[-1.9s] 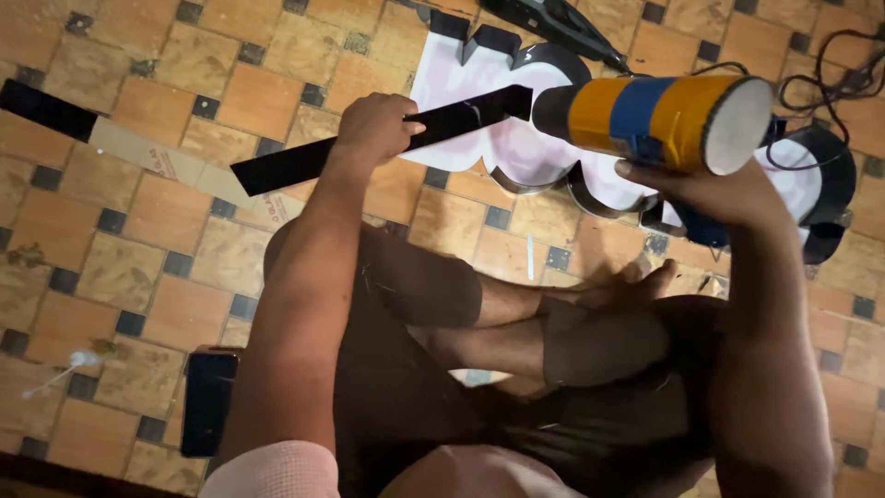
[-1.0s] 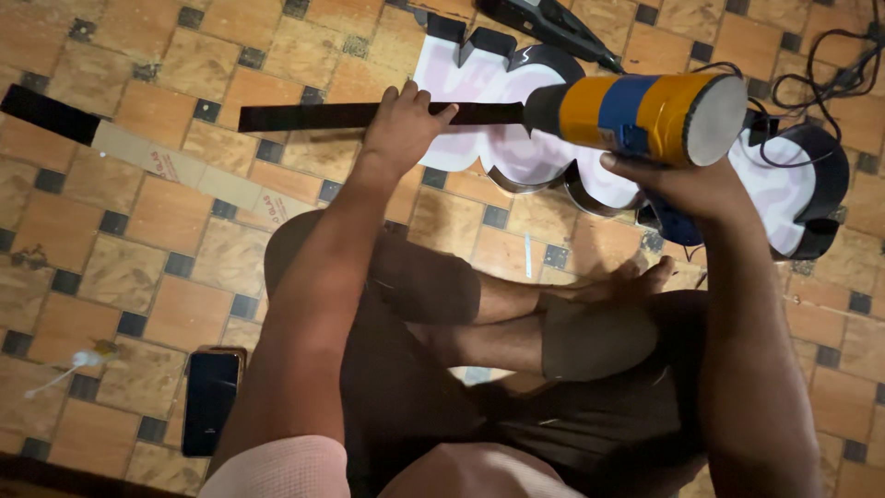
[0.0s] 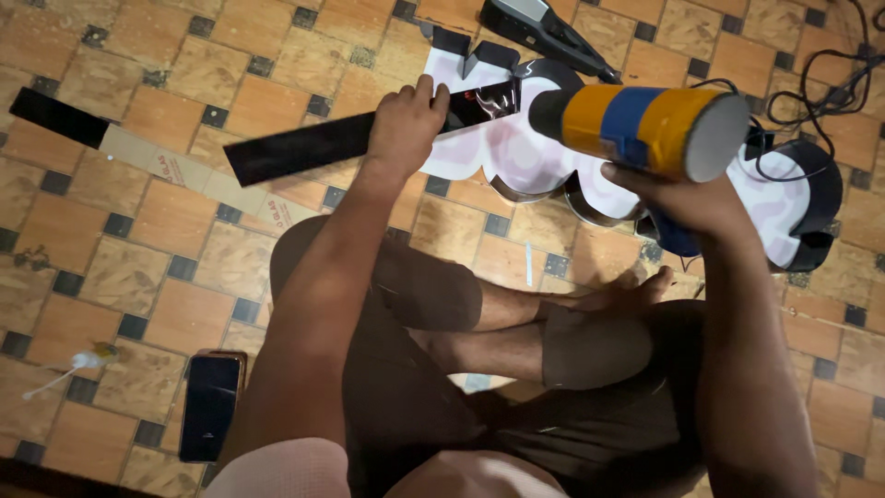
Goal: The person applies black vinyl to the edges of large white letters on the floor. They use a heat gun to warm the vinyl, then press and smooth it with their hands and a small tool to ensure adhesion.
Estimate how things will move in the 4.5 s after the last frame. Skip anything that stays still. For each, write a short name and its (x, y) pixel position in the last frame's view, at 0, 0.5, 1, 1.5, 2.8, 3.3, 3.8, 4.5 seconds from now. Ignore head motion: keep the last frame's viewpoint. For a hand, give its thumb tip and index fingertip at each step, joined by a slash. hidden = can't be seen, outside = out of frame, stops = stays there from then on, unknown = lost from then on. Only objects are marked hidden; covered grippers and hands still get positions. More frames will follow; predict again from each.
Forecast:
yellow and blue heat gun: (640, 129) (637, 129) (638, 126) (647, 122) (631, 124) (649, 119) (661, 114) (650, 120)
right hand: (609, 174)/(628, 151) (607, 173)/(627, 143) (607, 173)/(626, 157) (610, 162)/(628, 153) (599, 172)/(616, 166) (617, 161)/(629, 154) (625, 158)/(639, 149) (623, 163)/(637, 159)

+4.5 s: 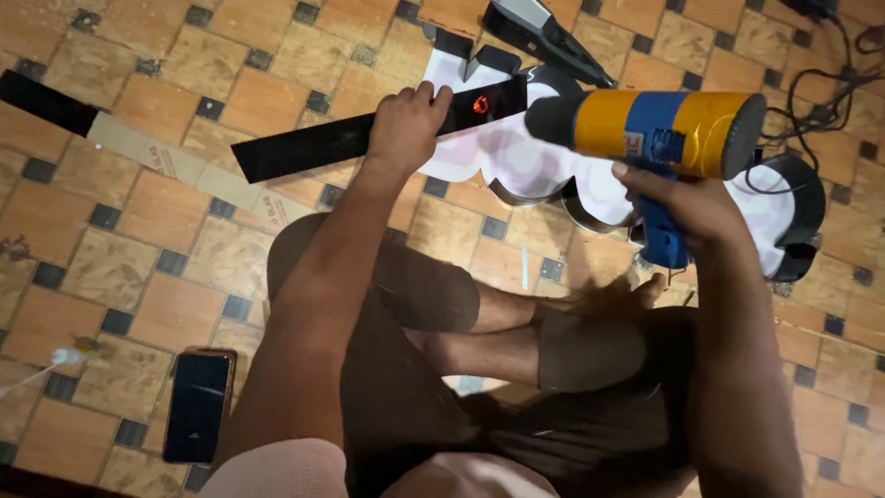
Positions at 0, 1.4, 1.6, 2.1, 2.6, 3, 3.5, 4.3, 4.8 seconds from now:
short glossy black strip: (382, 131) (351, 115) (369, 144) (379, 177) (378, 173) (386, 165) (403, 177) (379, 176) (367, 191)
yellow and blue heat gun: (650, 130) (734, 78) (699, 58) (646, 48) stops
left hand: (424, 120)/(437, 96) (412, 129)/(414, 89) (406, 158)/(407, 137) (397, 183)/(411, 158) (417, 186)/(424, 160) (411, 181)/(419, 151) (423, 194)/(427, 163) (418, 185)/(422, 158) (394, 203)/(426, 181)
right hand: (621, 171)/(634, 168) (705, 123)/(732, 88) (729, 82)/(743, 43) (595, 165)/(605, 128) (527, 165)/(534, 152) (562, 156)/(557, 147) (570, 160)/(563, 153) (563, 163)/(560, 158) (561, 177)/(573, 161)

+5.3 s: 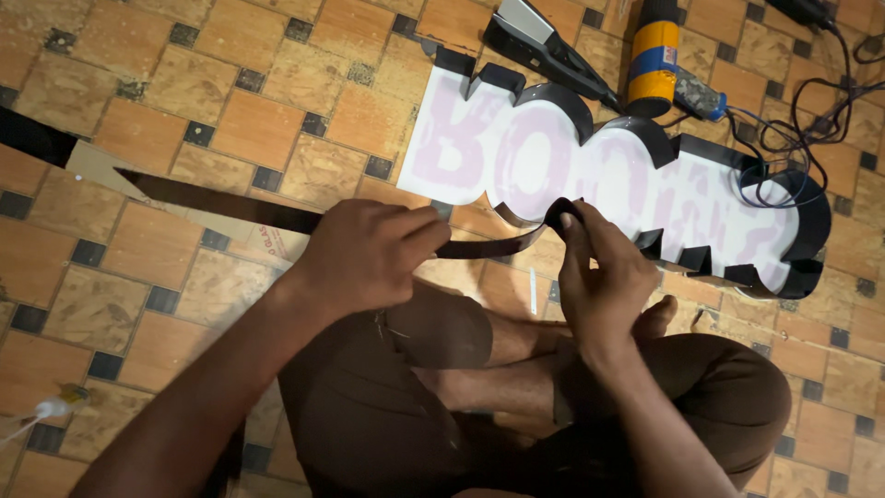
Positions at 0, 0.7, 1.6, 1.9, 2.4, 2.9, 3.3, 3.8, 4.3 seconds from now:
short glossy black strip: (359, 231) (374, 230) (356, 168) (375, 183) (380, 183) (421, 166) (407, 170) (399, 173) (389, 185)
left hand: (405, 251)/(431, 236) (411, 227)/(438, 222) (409, 189)/(409, 148) (412, 200)/(419, 158) (413, 200)/(420, 159) (441, 169)/(448, 150) (433, 174)/(443, 158) (421, 187)/(441, 158) (412, 206)/(419, 159)
right hand: (570, 219)/(578, 201) (589, 221)/(596, 204) (534, 287)/(537, 282) (447, 290)/(416, 266) (424, 279)/(411, 252) (508, 306)/(495, 292) (501, 303)/(490, 298) (508, 314)/(475, 296) (497, 292)/(481, 273)

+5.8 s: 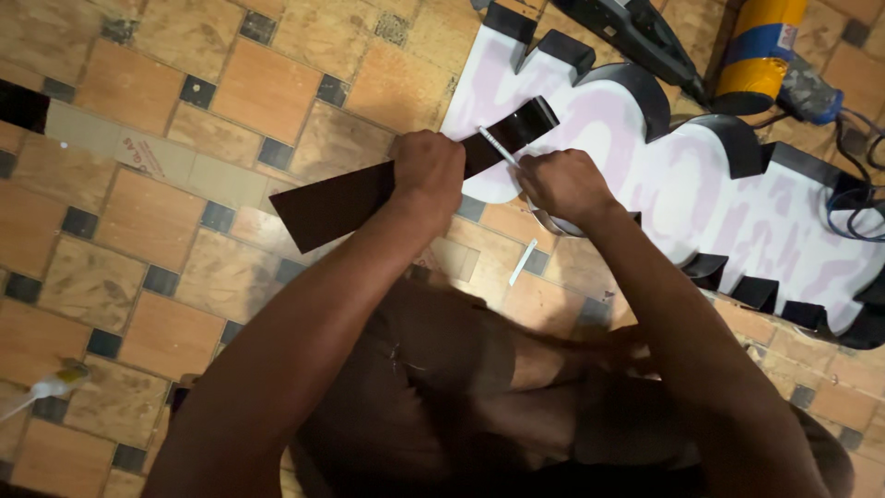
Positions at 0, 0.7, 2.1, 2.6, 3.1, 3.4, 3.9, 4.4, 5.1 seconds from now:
short glossy black strip: (418, 176) (471, 115) (502, 35) (499, 35) (507, 37) (388, 68) (390, 152) (384, 168) (391, 173)
white pencil: (506, 155) hidden hidden hidden hidden (553, 116) (578, 312) stops
left hand: (439, 188)/(440, 178) (462, 150)/(458, 144) (460, 115)/(461, 97) (461, 112)/(460, 94) (463, 110)/(464, 92) (443, 124)/(440, 111) (398, 165)/(402, 163) (389, 185)/(413, 171) (395, 181)/(404, 176)
right hand: (519, 175)/(535, 182) (516, 181)/(526, 175) (510, 166)/(509, 167) (510, 168)/(509, 166) (513, 171)/(511, 170) (557, 161)/(561, 167) (594, 244)/(612, 241) (549, 208)/(553, 201) (548, 209)/(554, 206)

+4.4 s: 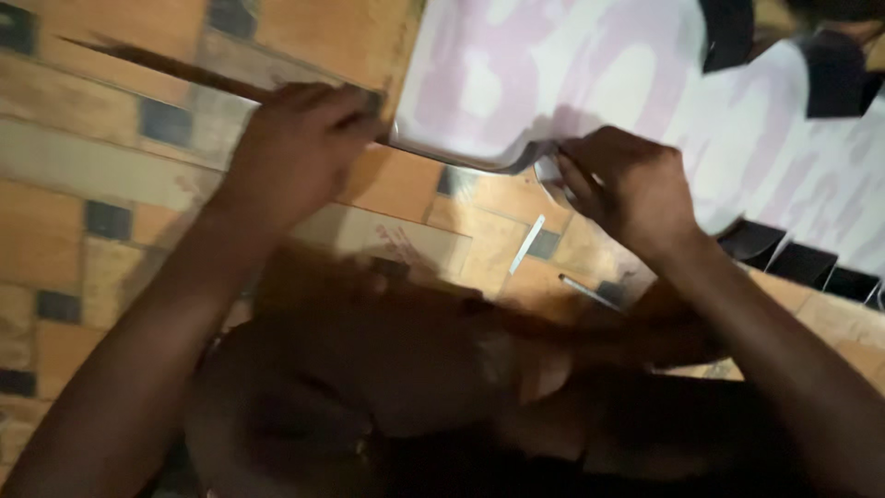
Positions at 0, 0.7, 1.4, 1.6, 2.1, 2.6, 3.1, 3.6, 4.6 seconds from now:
left hand: (343, 140)/(375, 117) (350, 139)/(361, 130) (348, 140)/(360, 130) (348, 139)/(359, 132) (346, 133)/(360, 130) (348, 135)/(360, 130) (344, 135)/(362, 128) (347, 139)/(365, 128) (339, 114)/(356, 105)
right hand: (562, 164)/(567, 153) (562, 172)/(571, 167) (557, 171)/(568, 174) (559, 169)/(568, 173) (565, 171)/(570, 172) (576, 183)/(568, 171) (576, 185)/(564, 166) (572, 181)/(566, 167) (560, 163)/(562, 159)

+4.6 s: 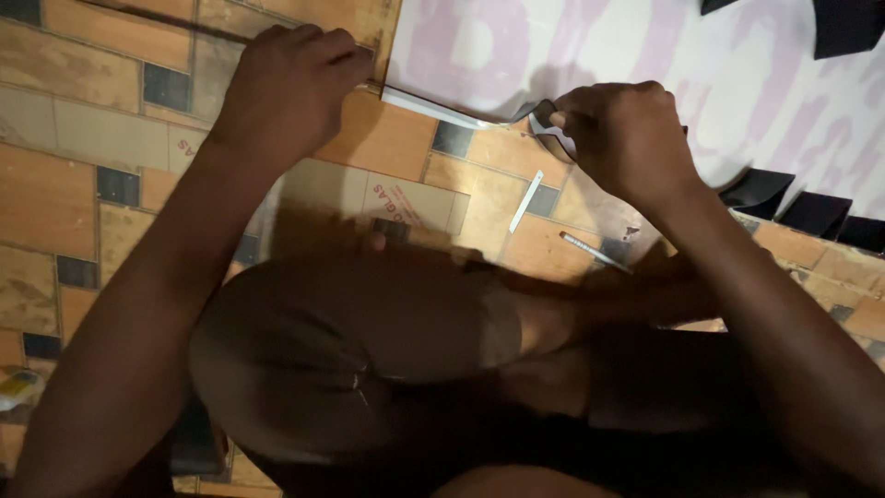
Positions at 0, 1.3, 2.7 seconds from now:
right hand: (556, 118)/(559, 115) (558, 122)/(558, 106) (566, 101)/(568, 97)

